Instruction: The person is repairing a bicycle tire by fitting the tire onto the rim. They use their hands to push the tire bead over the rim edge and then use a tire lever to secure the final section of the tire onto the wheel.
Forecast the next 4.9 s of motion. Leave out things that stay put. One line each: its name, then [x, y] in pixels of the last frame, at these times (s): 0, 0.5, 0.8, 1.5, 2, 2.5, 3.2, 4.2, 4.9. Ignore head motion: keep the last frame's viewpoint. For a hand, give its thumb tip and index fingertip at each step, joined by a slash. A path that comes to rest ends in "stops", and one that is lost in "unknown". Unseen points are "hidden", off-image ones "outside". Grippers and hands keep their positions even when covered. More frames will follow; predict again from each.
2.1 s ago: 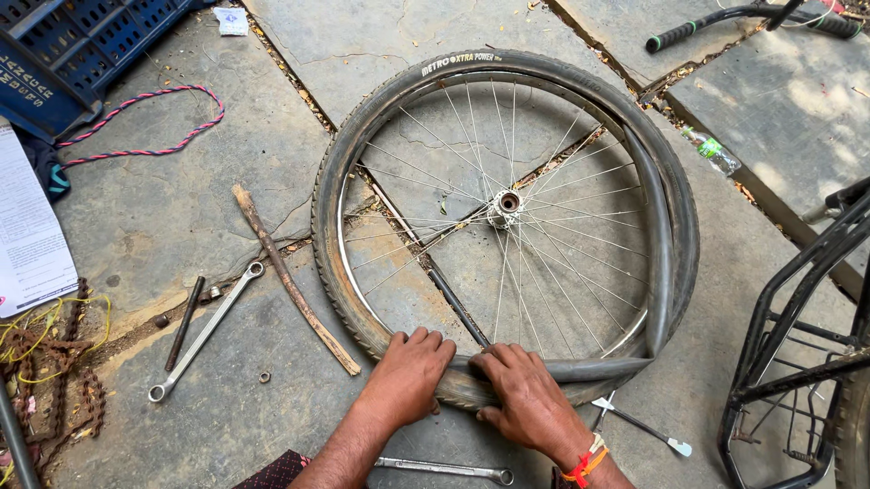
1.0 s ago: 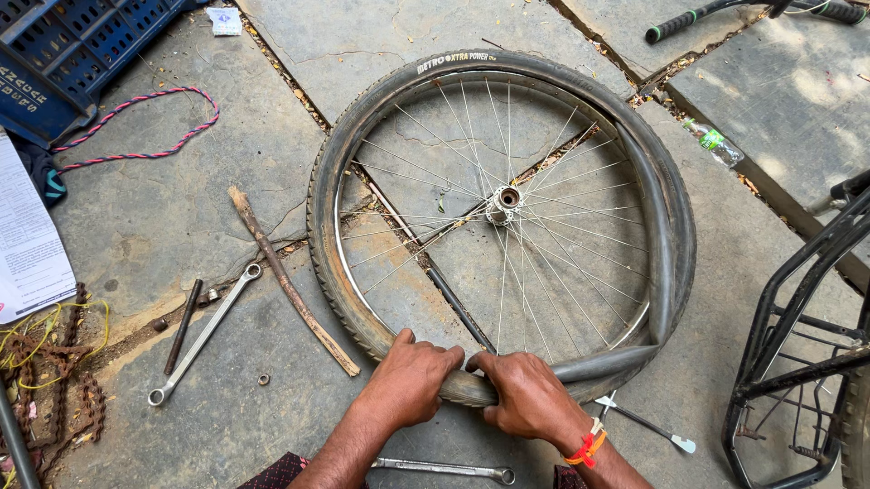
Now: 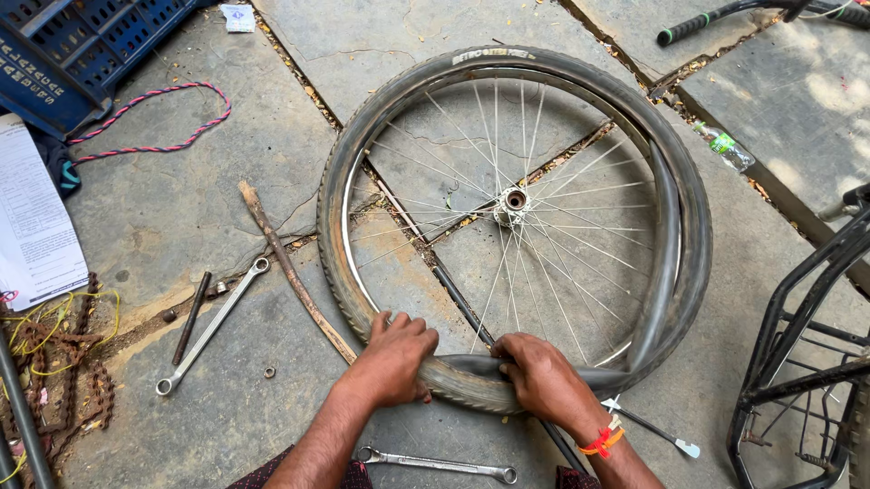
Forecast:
spoked bicycle wheel with tire: [513, 216] [510, 214] [511, 215] [512, 214] [512, 217] [514, 217] [513, 216] [515, 210] [513, 198]
dark gray rubber inner tube: [650, 323] [649, 319] [640, 319] [646, 319] [633, 321] [635, 318] [636, 314] [642, 313] [629, 303]
left hand: [428, 406]/[432, 348] [458, 410]/[465, 366] [432, 373]/[444, 356] [445, 376]/[454, 368] [400, 381]/[420, 333] [407, 381]/[432, 335] [446, 409]/[465, 363] [434, 353]/[441, 349] [438, 353]/[461, 333]
right hand: [501, 367]/[497, 356] [499, 361]/[495, 347] [495, 381]/[488, 346] [488, 408]/[484, 373] [487, 380]/[484, 366] [492, 360]/[486, 355] [505, 389]/[503, 383] [489, 389]/[494, 364] [493, 375]/[498, 360]

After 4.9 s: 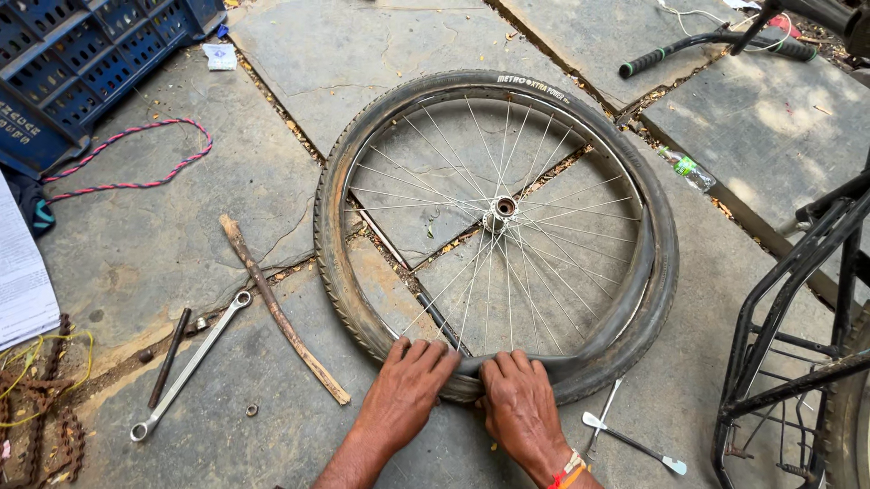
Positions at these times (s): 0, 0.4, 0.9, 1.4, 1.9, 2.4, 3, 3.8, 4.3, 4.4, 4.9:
dark gray rubber inner tube: [613, 323] [614, 322] [613, 318] [613, 326] [610, 329] [607, 327] [603, 324] [565, 350] stops
left hand: [431, 379]/[453, 358] [428, 378]/[449, 367] [405, 360]/[424, 350] [421, 391]/[435, 338] [414, 381]/[440, 346] [433, 374]/[449, 352] [422, 380]/[443, 364] [408, 388]/[420, 328] [412, 390]/[420, 327] [412, 393]/[420, 328] [403, 372]/[424, 349]
right hand: [486, 400]/[490, 383] [487, 401]/[486, 378] [542, 365]/[534, 342] [497, 372]/[503, 358] [487, 387]/[492, 372] [492, 406]/[489, 373] [486, 403]/[479, 380] [474, 405]/[481, 373] [464, 408]/[467, 374] [466, 405]/[467, 372] [468, 399]/[467, 353]

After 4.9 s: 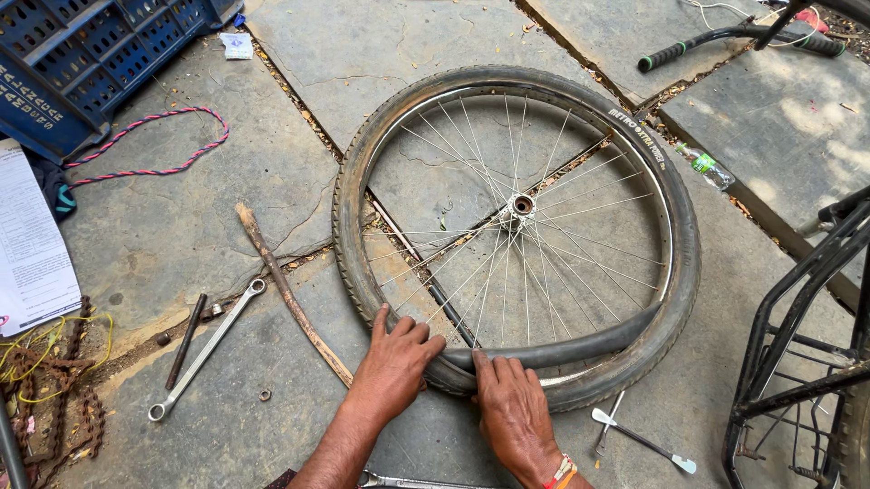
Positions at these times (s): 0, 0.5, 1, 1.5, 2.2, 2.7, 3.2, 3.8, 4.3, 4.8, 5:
dark gray rubber inner tube: [574, 349] [579, 353] [578, 351] [585, 352] [604, 353] [604, 355] [594, 366] [577, 368] [577, 369] [567, 371] [568, 372]
left hand: [414, 368]/[436, 345] [431, 378]/[455, 355] [437, 396]/[449, 360] [454, 409]/[461, 349] [448, 399]/[459, 364] [440, 388]/[454, 361] [433, 381]/[450, 340] [437, 382]/[453, 361] [429, 381]/[452, 359] [435, 394]/[446, 340] [438, 394]/[444, 350]
right hand: [480, 397]/[480, 350] [478, 400]/[480, 380] [504, 410]/[510, 380] [504, 417]/[497, 365] [499, 419]/[494, 376] [489, 412]/[490, 386] [491, 421]/[490, 361] [479, 415]/[478, 369] [477, 413]/[477, 372] [475, 414]/[477, 355] [476, 412]/[479, 362]

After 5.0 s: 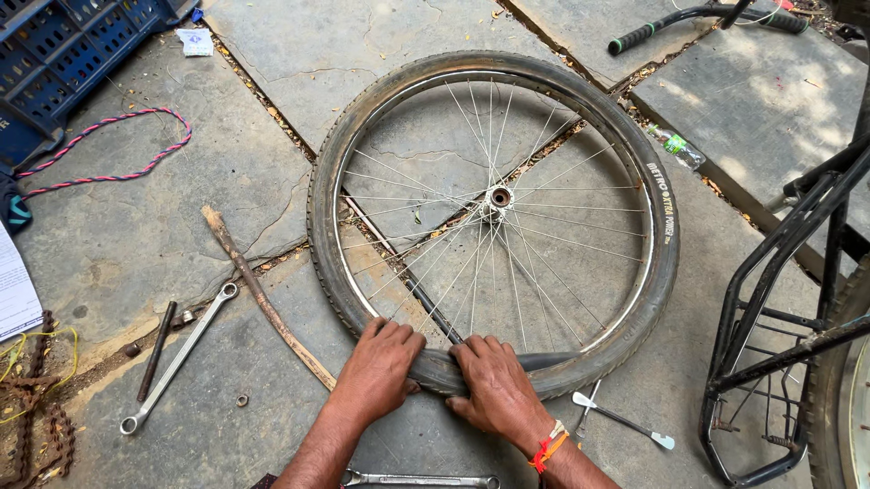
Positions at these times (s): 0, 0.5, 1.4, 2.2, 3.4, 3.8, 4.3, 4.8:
left hand: [414, 391]/[418, 347] [415, 399]/[426, 360] [429, 403]/[444, 354] [405, 398]/[413, 344] [447, 410]/[443, 363] [449, 411]/[447, 360] [438, 407]/[443, 362] [420, 405]/[427, 358]
right hand: [452, 407]/[454, 357] [466, 403]/[465, 379] [461, 411]/[457, 366] [480, 422]/[481, 370] [479, 415]/[480, 363] [476, 414]/[482, 379] [458, 405]/[466, 370] [483, 416]/[504, 377]

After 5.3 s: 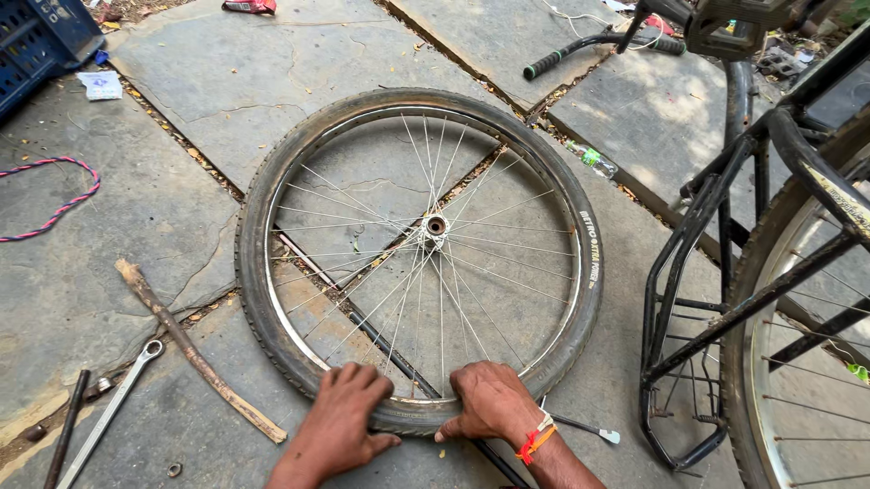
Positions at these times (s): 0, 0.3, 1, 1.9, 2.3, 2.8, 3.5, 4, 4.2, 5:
black tire lever with flat silver ends: [575, 424] [575, 424] [575, 424] [575, 424] [575, 424] [575, 424] [575, 424] [574, 419] [568, 432] [459, 391]
left hand: [396, 449]/[391, 390] [404, 448]/[403, 394] [291, 367]/[300, 319] [409, 447]/[393, 378] [407, 446]/[377, 372] [407, 436]/[409, 384] [401, 433]/[406, 393] [406, 438]/[406, 396] [406, 441]/[405, 396] [403, 424]/[410, 396]
right hand: [443, 443]/[461, 391] [422, 439]/[441, 390] [447, 365]/[454, 340] [477, 380]/[481, 378] [424, 389]/[435, 387] [422, 384]/[435, 382] [472, 359]/[482, 358] [580, 412]/[581, 399] [580, 426]/[575, 418] [471, 398]/[460, 391]

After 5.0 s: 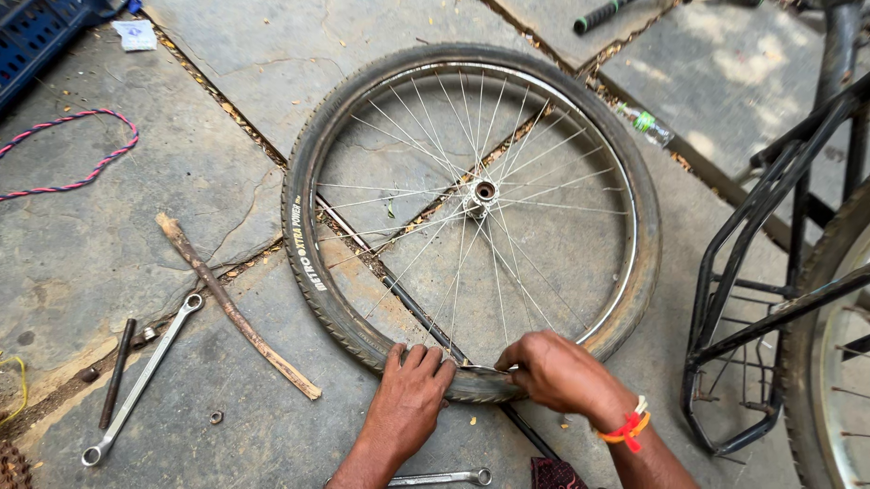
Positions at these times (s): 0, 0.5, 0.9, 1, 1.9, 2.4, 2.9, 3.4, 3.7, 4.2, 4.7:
spoked bicycle wheel with tire: [477, 211] [482, 208] [485, 213] [485, 211] [480, 221] [484, 223] [482, 228] [483, 224] [484, 225] [477, 218] [486, 217]
black tire lever with flat silver ends: [513, 375] [513, 368] [520, 378] [520, 377] [466, 363] [464, 405] [483, 432] [507, 466] [562, 455] [540, 382] [512, 358]
left hand: [439, 397]/[447, 369] [441, 396]/[448, 373] [439, 394]/[447, 379] [445, 400]/[449, 378] [439, 402]/[455, 378] [438, 396]/[449, 369] [452, 401]/[454, 361] [452, 368]/[449, 355] [424, 367]/[415, 356] [431, 369]/[421, 359] [433, 411]/[437, 366]
right hand: [515, 378]/[501, 369] [526, 371]/[502, 367] [523, 369]/[502, 368] [515, 363]/[500, 364] [450, 326]/[452, 323] [441, 400]/[441, 402] [490, 446]/[482, 415] [500, 445]/[484, 415] [543, 426]/[523, 396] [543, 373]/[523, 366] [512, 340]/[504, 345]

